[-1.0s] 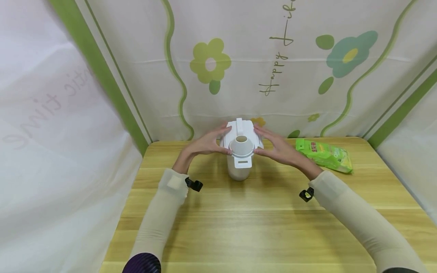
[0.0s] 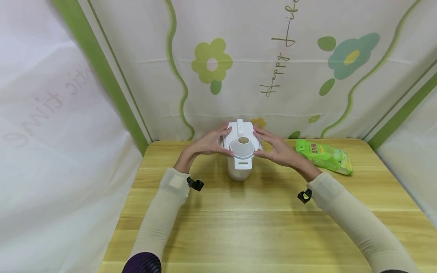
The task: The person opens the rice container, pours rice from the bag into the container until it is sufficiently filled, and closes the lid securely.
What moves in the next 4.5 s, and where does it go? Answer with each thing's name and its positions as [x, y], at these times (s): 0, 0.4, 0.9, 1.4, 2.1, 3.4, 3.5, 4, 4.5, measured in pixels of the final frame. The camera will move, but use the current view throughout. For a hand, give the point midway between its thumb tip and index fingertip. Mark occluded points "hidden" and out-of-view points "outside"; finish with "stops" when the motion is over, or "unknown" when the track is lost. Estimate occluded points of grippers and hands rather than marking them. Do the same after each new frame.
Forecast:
right hand: [254, 143] [254, 144] [259, 141] [258, 143] [257, 145] [256, 144] [256, 144] [258, 130] [248, 122]

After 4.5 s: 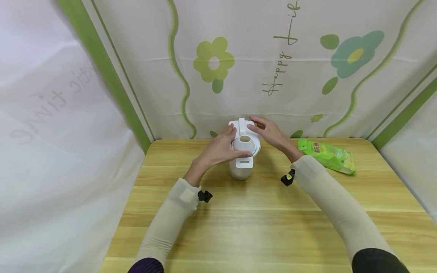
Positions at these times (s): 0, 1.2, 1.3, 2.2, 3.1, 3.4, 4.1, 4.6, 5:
left hand: [244, 139] [235, 140] [234, 140] [226, 135] [232, 138] stops
right hand: [249, 121] [255, 124] [257, 124] [265, 134] [262, 131] [261, 133] [263, 134] [268, 136] [268, 134]

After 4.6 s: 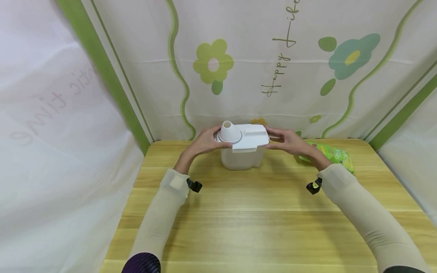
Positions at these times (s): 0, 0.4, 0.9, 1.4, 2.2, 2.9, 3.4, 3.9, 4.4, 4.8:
left hand: [229, 136] [230, 137] [229, 137] [230, 138] [231, 135] [229, 132] [228, 130] [229, 127] [232, 130] [236, 137]
right hand: [267, 137] [268, 135] [268, 138] [267, 138] [262, 135] [262, 139] [261, 146] [255, 155] [259, 145] [257, 143]

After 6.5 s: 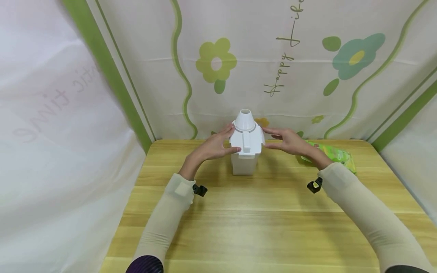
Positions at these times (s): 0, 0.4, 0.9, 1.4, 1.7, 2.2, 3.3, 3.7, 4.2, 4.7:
right hand: [265, 138] [263, 139] [263, 139] [262, 140] [261, 140] [260, 139] [261, 124] [247, 117] [243, 120] [249, 119]

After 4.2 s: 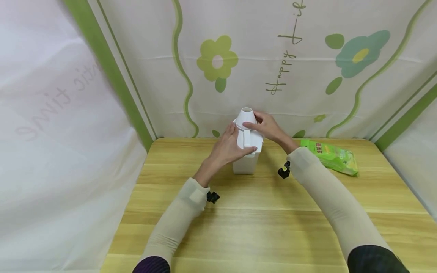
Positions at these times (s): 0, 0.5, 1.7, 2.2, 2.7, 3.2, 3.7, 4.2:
left hand: [248, 134] [243, 135] [231, 127] [230, 128] [230, 129] stops
right hand: [245, 119] [251, 118] [267, 137] [269, 134] [276, 135] [274, 137] stops

